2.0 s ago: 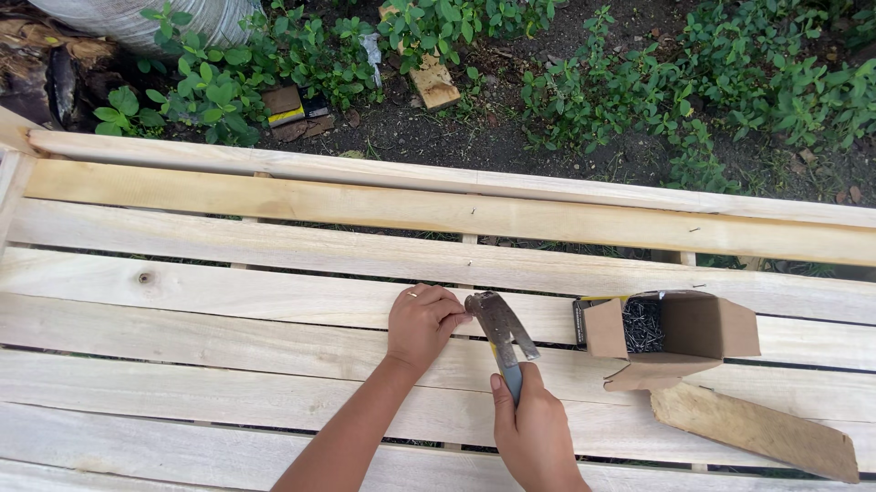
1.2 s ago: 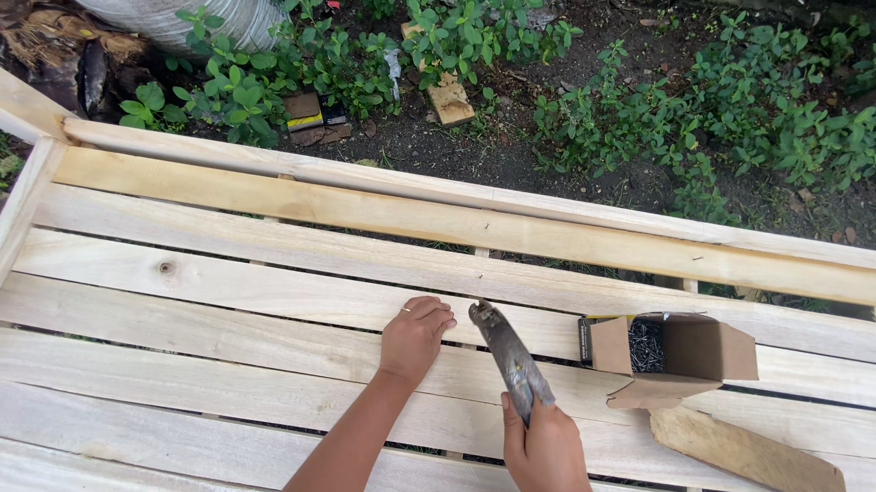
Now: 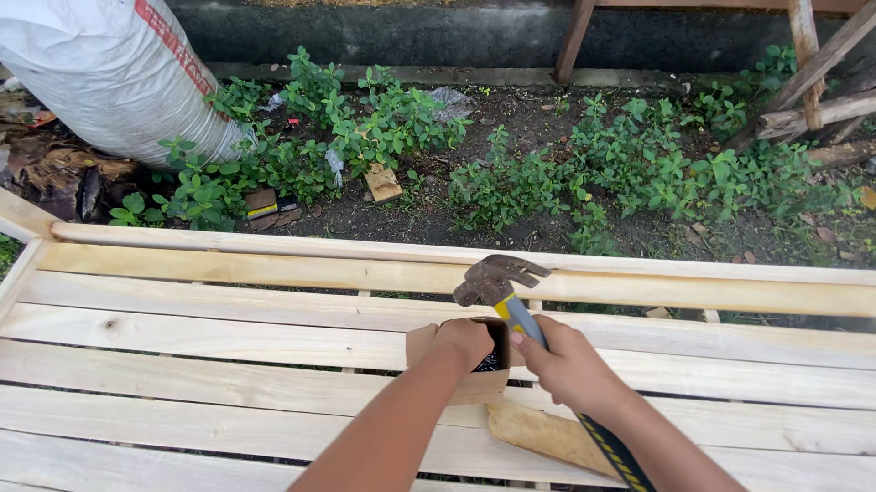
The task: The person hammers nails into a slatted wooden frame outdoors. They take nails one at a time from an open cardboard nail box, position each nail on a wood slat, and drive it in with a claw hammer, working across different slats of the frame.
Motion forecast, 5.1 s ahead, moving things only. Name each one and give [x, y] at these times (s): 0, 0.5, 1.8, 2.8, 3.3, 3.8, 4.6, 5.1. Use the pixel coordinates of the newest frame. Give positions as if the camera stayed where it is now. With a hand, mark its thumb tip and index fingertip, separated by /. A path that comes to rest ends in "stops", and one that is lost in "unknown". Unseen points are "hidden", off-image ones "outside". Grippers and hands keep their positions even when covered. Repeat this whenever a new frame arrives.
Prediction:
claw hammer with gray and yellow handle: [527, 328] [499, 306] [414, 351] [458, 387] [420, 375] [417, 411] [382, 408] [371, 407]
small metal nail: hidden hidden [398, 404] [343, 376] [346, 375] [355, 378] [356, 376] hidden
left hand: [468, 351]/[472, 350] [469, 328]/[466, 328] [396, 402]/[401, 395] [344, 378]/[343, 376] [345, 375]/[348, 375] [353, 383]/[355, 382] [354, 383]/[356, 379] [338, 404]/[343, 382]
right hand: [513, 335]/[518, 344] [488, 315]/[494, 329] [398, 381]/[419, 356] [443, 411]/[453, 400] [407, 397]/[428, 400] [403, 427]/[415, 443] [370, 419]/[388, 428] [363, 418]/[382, 425]

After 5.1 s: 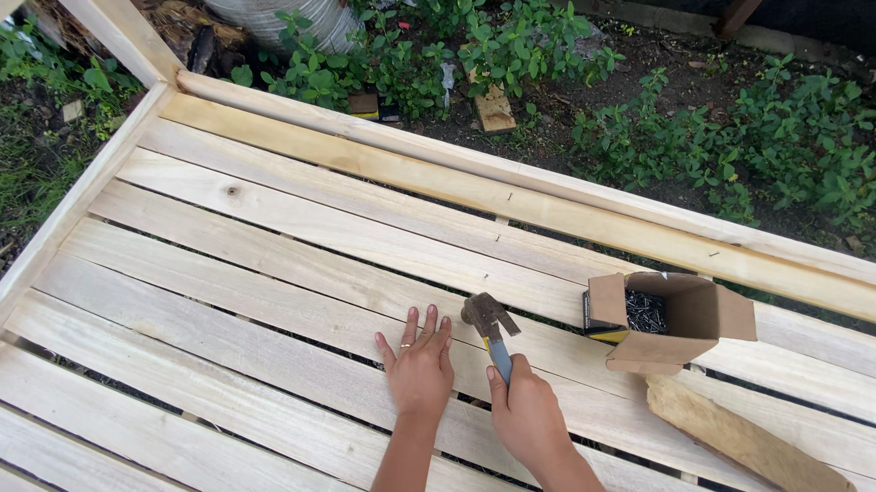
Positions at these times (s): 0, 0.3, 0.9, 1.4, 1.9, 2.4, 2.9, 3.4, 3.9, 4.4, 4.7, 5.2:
claw hammer with gray and yellow handle: [500, 357] [499, 356] [657, 276] [735, 328] [699, 285] [549, 345] [548, 348] [552, 352] [527, 361] [520, 364] [500, 365] [490, 368]
small metal nail: hidden hidden hidden hidden hidden [417, 357] [440, 345] [444, 350] [448, 351] hidden hidden hidden
left hand: [444, 343]/[449, 321] [446, 341]/[451, 322] [530, 289]/[539, 274] [599, 295]/[601, 296] [605, 305]/[615, 287] [412, 359]/[413, 357] [441, 345]/[438, 345] [443, 348]/[441, 352] [452, 353]/[445, 354] [449, 360]/[431, 344] [422, 377]/[411, 351] [420, 374]/[410, 348]
right hand: [491, 366]/[507, 379] [492, 372]/[507, 382] [650, 294]/[668, 307] [721, 329]/[716, 356] [688, 287]/[671, 303] [541, 354]/[549, 371] [535, 357]/[548, 372] [538, 364]/[546, 376] [522, 376]/[536, 382] [515, 381]/[524, 375] [509, 386]/[522, 377] [495, 380]/[512, 374]

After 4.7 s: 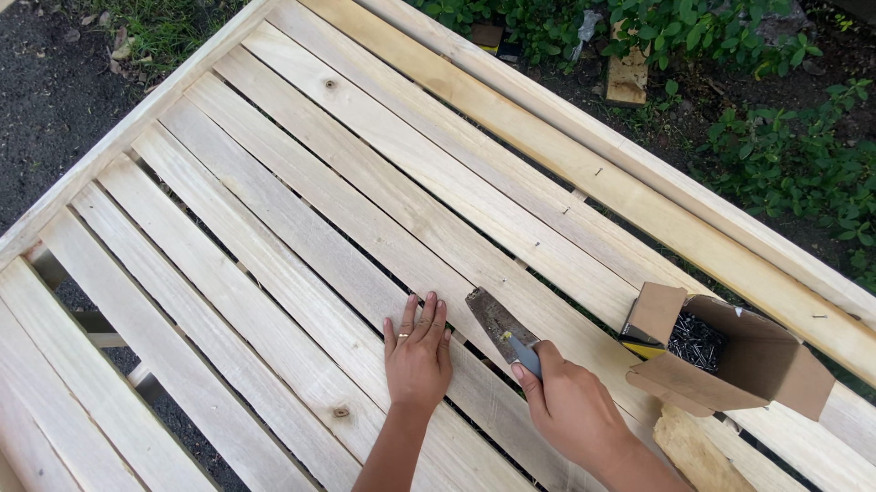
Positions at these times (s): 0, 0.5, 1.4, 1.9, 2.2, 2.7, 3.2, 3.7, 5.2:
claw hammer with gray and yellow handle: [521, 353] [510, 351] [805, 396] [794, 386] [807, 368] [660, 362] [567, 378] [546, 388] [528, 420]
small metal nail: hidden hidden hidden hidden hidden [608, 391] [437, 343] [440, 347] hidden
left hand: [444, 332]/[443, 304] [443, 328]/[444, 301] [686, 318]/[683, 311] [699, 328]/[706, 328] [722, 347]/[729, 329] [608, 398]/[598, 391] [438, 340]/[438, 343] [437, 344]/[438, 347] [423, 358]/[429, 340]
right hand: [523, 376]/[540, 373] [511, 364]/[531, 366] [807, 390]/[759, 407] [794, 378]/[750, 385] [788, 355]/[764, 371] [619, 381]/[625, 371] [539, 397]/[555, 403] [529, 410]/[540, 408] [512, 433]/[524, 426]

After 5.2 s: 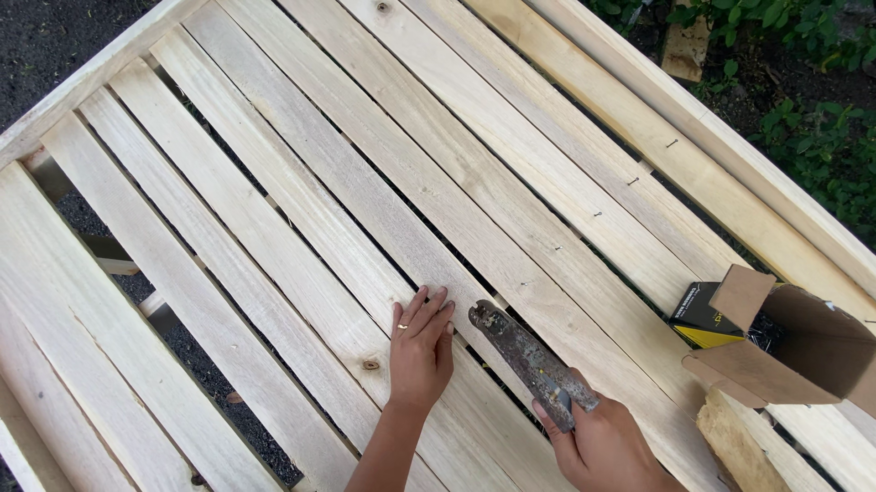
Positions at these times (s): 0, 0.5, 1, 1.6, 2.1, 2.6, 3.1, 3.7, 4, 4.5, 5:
claw hammer with gray and yellow handle: [553, 396] [541, 360] [649, 335] [850, 351] [681, 287] [655, 397] [536, 414] [512, 485] [512, 487] [500, 473] [497, 477]
open cardboard nail box: [780, 342] [780, 342] [780, 342] [706, 250] [420, 178] [422, 239] stops
small metal nail: hidden hidden hidden hidden hidden hidden hidden [439, 373] [458, 367] [447, 363] [453, 376]
left hand: [448, 323]/[457, 305] [436, 334]/[456, 306] [473, 306]/[485, 275] [667, 282]/[661, 281] [410, 208]/[400, 203] [427, 208]/[436, 209] [451, 219]/[455, 220] [437, 378]/[463, 356] [457, 370]/[465, 368] [447, 363]/[459, 341] [456, 381]/[459, 373]
right hand: [536, 408]/[547, 401] [529, 377]/[556, 383] [631, 345]/[640, 355] [845, 336]/[798, 343] [660, 287]/[647, 327] [629, 396]/[640, 453] [526, 412]/[504, 426] [512, 479]/[485, 478] [513, 479]/[486, 480] [500, 464]/[474, 466] [496, 471]/[470, 471]

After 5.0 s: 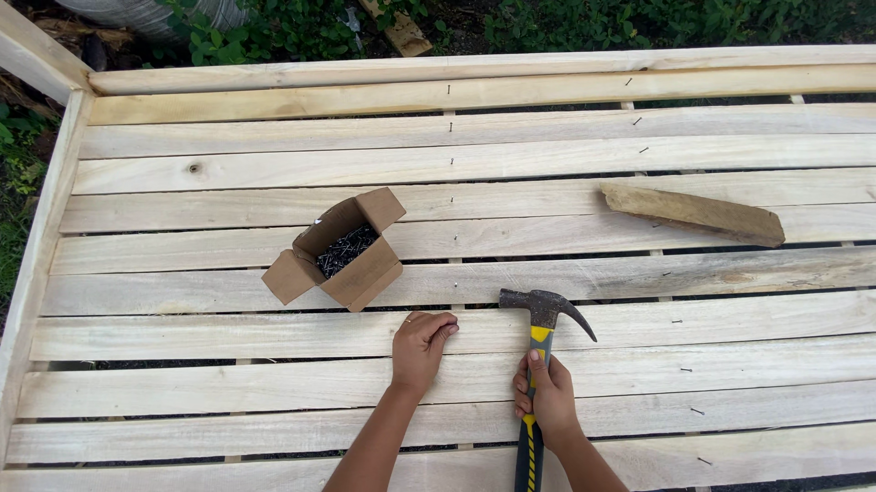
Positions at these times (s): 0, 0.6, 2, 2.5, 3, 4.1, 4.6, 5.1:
claw hammer with gray and yellow handle: [539, 353] [546, 348] [511, 356] [502, 349] [490, 325] [538, 360] [542, 385] [541, 387]
small metal nail: hidden hidden hidden hidden hidden [398, 317] [453, 363] [451, 368]
left hand: [458, 326]/[454, 319] [461, 321]/[460, 320] [440, 328]/[441, 310] [437, 323]/[440, 304] [362, 217]/[369, 208] [412, 310]/[406, 309] [458, 357]/[452, 356] [454, 359]/[450, 359]
right hand: [534, 348]/[523, 369] [539, 343]/[529, 365] [500, 373]/[514, 380] [491, 360]/[504, 367] [477, 335]/[484, 358] [523, 364]/[529, 386] [529, 387]/[529, 407] [529, 389]/[530, 408]

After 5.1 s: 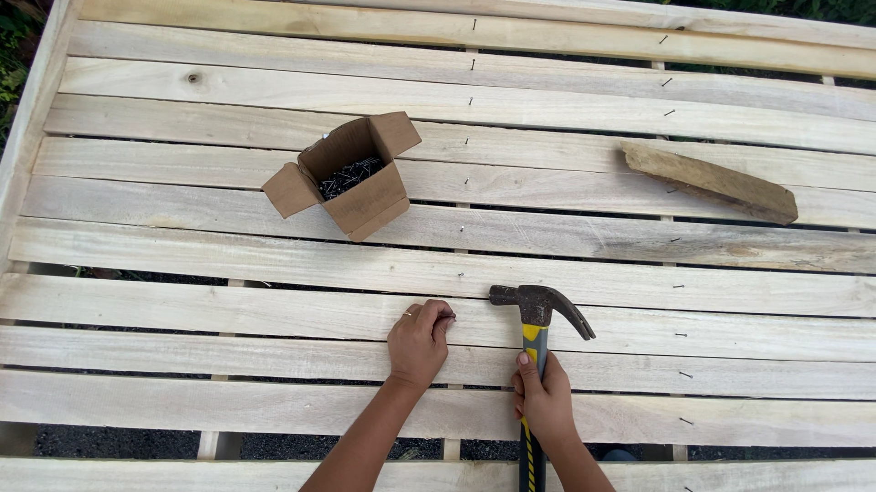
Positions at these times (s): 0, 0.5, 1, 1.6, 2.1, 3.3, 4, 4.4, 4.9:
claw hammer with gray and yellow handle: [534, 350] [531, 349] [520, 354] [500, 374] [494, 361] [487, 293] [542, 322] [537, 355] [524, 391]
small metal nail: hidden hidden hidden hidden hidden hidden hidden [427, 298] [454, 357]
left hand: [450, 314]/[447, 314] [454, 318]/[453, 298] [461, 318]/[452, 297] [459, 317]/[448, 294] [424, 326]/[428, 308] [354, 147]/[363, 142] [354, 154]/[356, 146] [430, 305]/[428, 295] [453, 356]/[452, 357]
right hand: [522, 350]/[520, 370] [515, 352]/[514, 366] [505, 362]/[510, 371] [491, 389]/[508, 391] [483, 373]/[501, 370] [472, 302]/[482, 319] [521, 326]/[525, 348] [522, 362]/[522, 375] [510, 400]/[513, 411]

